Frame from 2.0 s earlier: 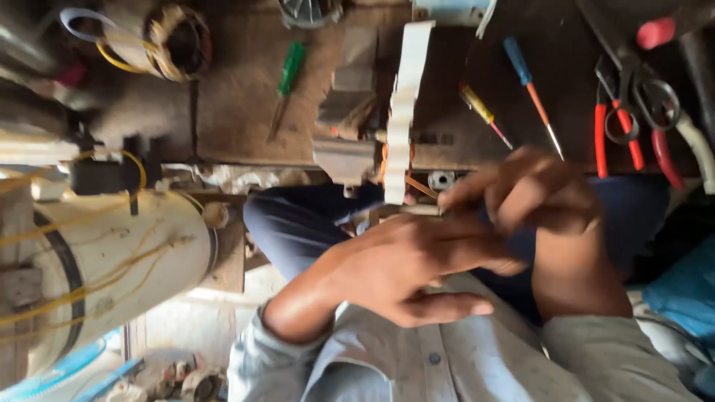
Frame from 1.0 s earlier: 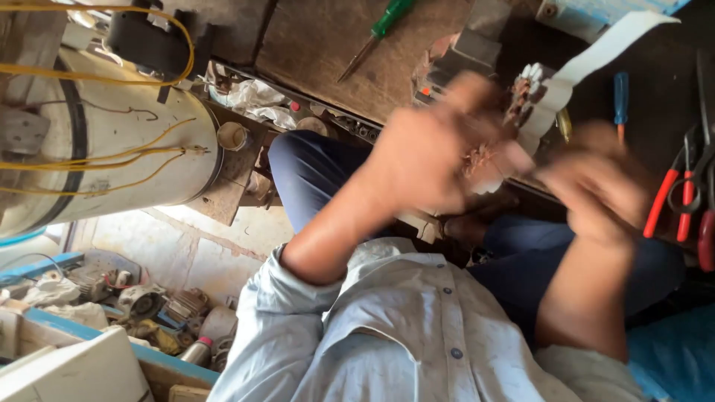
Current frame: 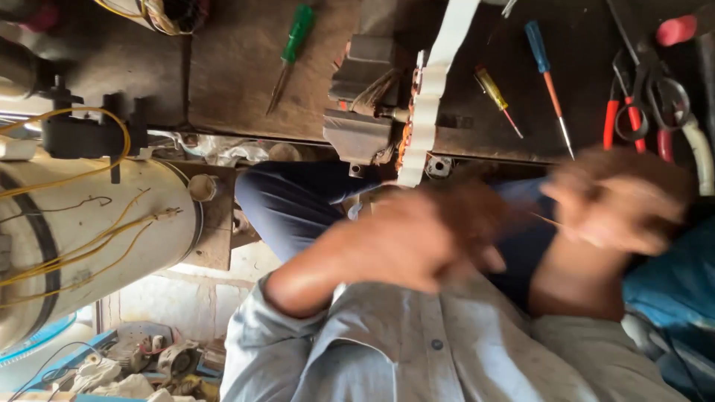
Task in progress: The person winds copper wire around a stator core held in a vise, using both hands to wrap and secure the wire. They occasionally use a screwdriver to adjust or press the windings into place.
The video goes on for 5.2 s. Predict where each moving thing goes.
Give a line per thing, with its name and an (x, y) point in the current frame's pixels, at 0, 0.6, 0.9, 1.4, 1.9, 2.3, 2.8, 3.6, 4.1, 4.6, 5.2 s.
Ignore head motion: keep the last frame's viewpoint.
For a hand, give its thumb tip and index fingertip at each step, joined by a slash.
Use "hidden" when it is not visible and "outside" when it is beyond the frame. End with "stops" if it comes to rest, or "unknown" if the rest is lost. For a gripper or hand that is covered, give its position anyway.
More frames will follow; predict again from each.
thin copper winding wire: (544, 219) (454, 182) hidden hidden hidden (448, 167) (509, 194) hidden hidden (458, 170) (443, 165)
left hand: (452, 272)/(481, 260) (463, 274)/(485, 247) (375, 134)/(379, 128) (384, 138)/(389, 120) (395, 126)/(384, 117) (487, 276)/(500, 240) (450, 268)/(443, 232) (394, 133)/(385, 129) (448, 231)/(463, 205) (489, 282)/(517, 246) (473, 266)/(487, 237)
right hand: (611, 236)/(582, 227) (550, 236)/(526, 227) (485, 170)/(486, 160) (451, 169)/(448, 164) (458, 182)/(454, 177) (556, 222)/(533, 223) (594, 232)/(576, 218) (460, 155)/(462, 138) (516, 198)/(498, 199) (555, 214)/(552, 200) (531, 203)/(519, 192)

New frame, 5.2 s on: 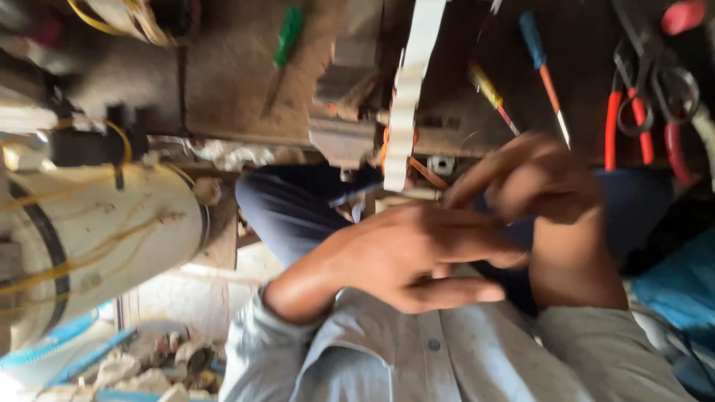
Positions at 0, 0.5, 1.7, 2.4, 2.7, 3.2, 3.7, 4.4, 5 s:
thin copper winding wire: (436, 180) (515, 216) (522, 226) (432, 188) hidden hidden hidden hidden (466, 183)
left hand: (463, 285)/(480, 254) (456, 269)/(466, 224) (436, 264)/(460, 233) (441, 284)/(472, 260) (376, 159)/(383, 133) (373, 153)/(376, 134) (369, 138)/(371, 133) (365, 155)/(364, 139) (400, 186)/(400, 152)
right hand: (527, 217)/(516, 206) (597, 245)/(556, 233) (588, 236)/(561, 235) (517, 234)/(501, 229) (507, 189)/(495, 176) (452, 166)/(447, 159) (448, 171)/(446, 161) (484, 186)/(478, 175) (501, 188)/(484, 180)

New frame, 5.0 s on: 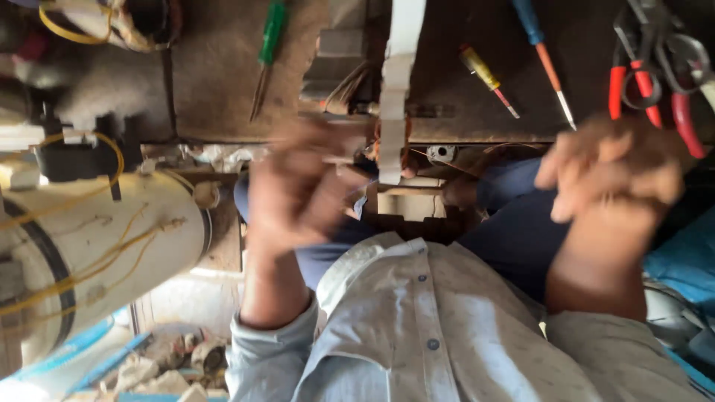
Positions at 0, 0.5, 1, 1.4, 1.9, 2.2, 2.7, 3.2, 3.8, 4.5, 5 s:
blue-handled screwdriver with orange shaft: (545, 58) (545, 58) (545, 58) (545, 58) (545, 58) (558, 50) (585, 33) (620, 11) (632, 43) (565, 86) (509, 122)
thin copper winding wire: (464, 170) (464, 143) (464, 125) hidden hidden hidden hidden hidden hidden hidden hidden
left hand: (394, 178)/(392, 143) (371, 123)/(368, 109) (377, 148)/(371, 125) (288, 191)/(305, 159) (295, 171)/(314, 152) (295, 170)/(312, 155) (292, 160)/(307, 150) (298, 151)/(309, 147) (298, 147)/(309, 148) (286, 141)/(304, 141) (302, 191)/(335, 125)
right hand: (500, 173)/(482, 165) (422, 150)/(422, 148) (514, 118)/(518, 119) (591, 95)/(610, 75) (609, 39)/(615, 36) (622, 25)/(634, 18) outside outside outside outside (552, 109)/(555, 82)

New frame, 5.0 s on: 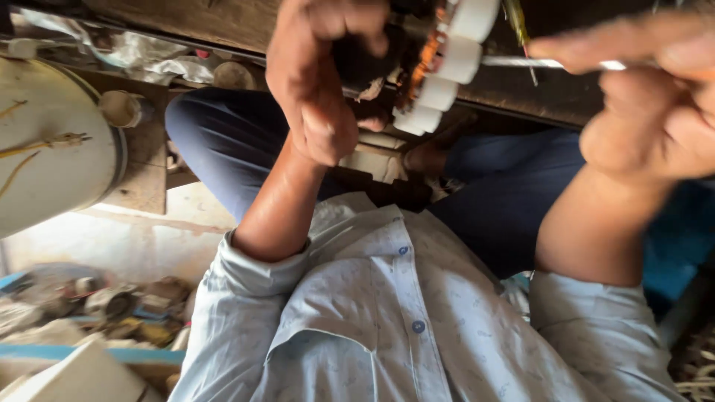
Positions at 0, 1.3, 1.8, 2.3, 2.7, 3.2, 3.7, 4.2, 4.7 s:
blue-handled screwdriver with orange shaft: (637, 66) (597, 70) (575, 126) (569, 137) (603, 110) (603, 113) (587, 129) (602, 126) (601, 138)
left hand: (319, 114)/(367, 33) (360, 66)/(354, 30) (376, 78)/(364, 45) (371, 80)/(362, 50) (383, 86)/(374, 35) (410, 91)/(397, 33) (424, 50)/(403, 65) (435, 49)/(401, 69) (441, 48)/(406, 68)
right hand: (645, 68)/(654, 36) (529, 65)/(540, 55) (518, 114)/(530, 107) (490, 102)/(530, 100) (531, 80)/(562, 79) (533, 103)/(555, 91) (558, 109)/(538, 111) (557, 121)/(553, 101) (554, 133)/(557, 112)

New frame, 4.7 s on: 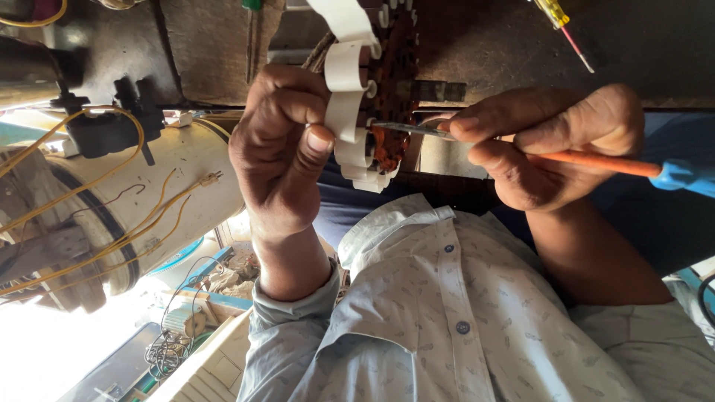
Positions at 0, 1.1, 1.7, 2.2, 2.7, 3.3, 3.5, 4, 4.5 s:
blue-handled screwdriver with orange shaft: (598, 162) (596, 167) (602, 175) (605, 157) (594, 182) (570, 160) (554, 184) (587, 119) (650, 161)
left hand: (330, 131)/(329, 138) (344, 130)/(338, 126) (337, 158)/(336, 122) (337, 134)/(345, 138) (339, 137)/(347, 141) (365, 178)/(331, 105) (368, 176)/(337, 103) (381, 188)/(347, 108) (356, 205)/(330, 131)
right hand: (530, 162)/(534, 134) (518, 168)/(536, 132) (500, 164)/(541, 123) (489, 149)/(527, 121) (476, 156)/(530, 132) (458, 135)/(497, 123) (449, 133)/(495, 115) (408, 105)/(464, 92) (581, 108)/(503, 127)

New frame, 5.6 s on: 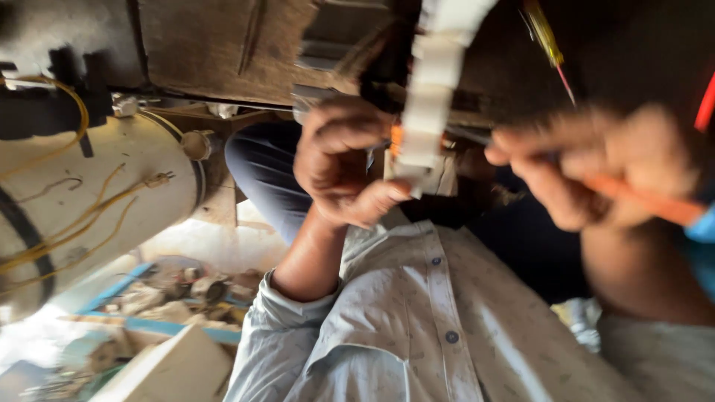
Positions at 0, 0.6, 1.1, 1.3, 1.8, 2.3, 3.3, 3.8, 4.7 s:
blue-handled screwdriver with orange shaft: (637, 197) outside outside outside (709, 35) (674, 33) (669, 35) stops
left hand: (410, 194)/(379, 134) (443, 211)/(409, 162) (446, 217)/(418, 152) (444, 206)/(417, 142) (460, 148)/(404, 120) (444, 126)/(398, 129) (444, 350)/(502, 276) (443, 182)/(426, 197) (398, 98)/(382, 81)
right hand: (599, 148)/(568, 156) (714, 162)/(709, 136) (697, 150)/outside (667, 135)/outside (666, 55)/(701, 48) (644, 55)/(689, 39) (487, 198)/(480, 186) (519, 157)/(497, 149) (495, 218)/(464, 217)

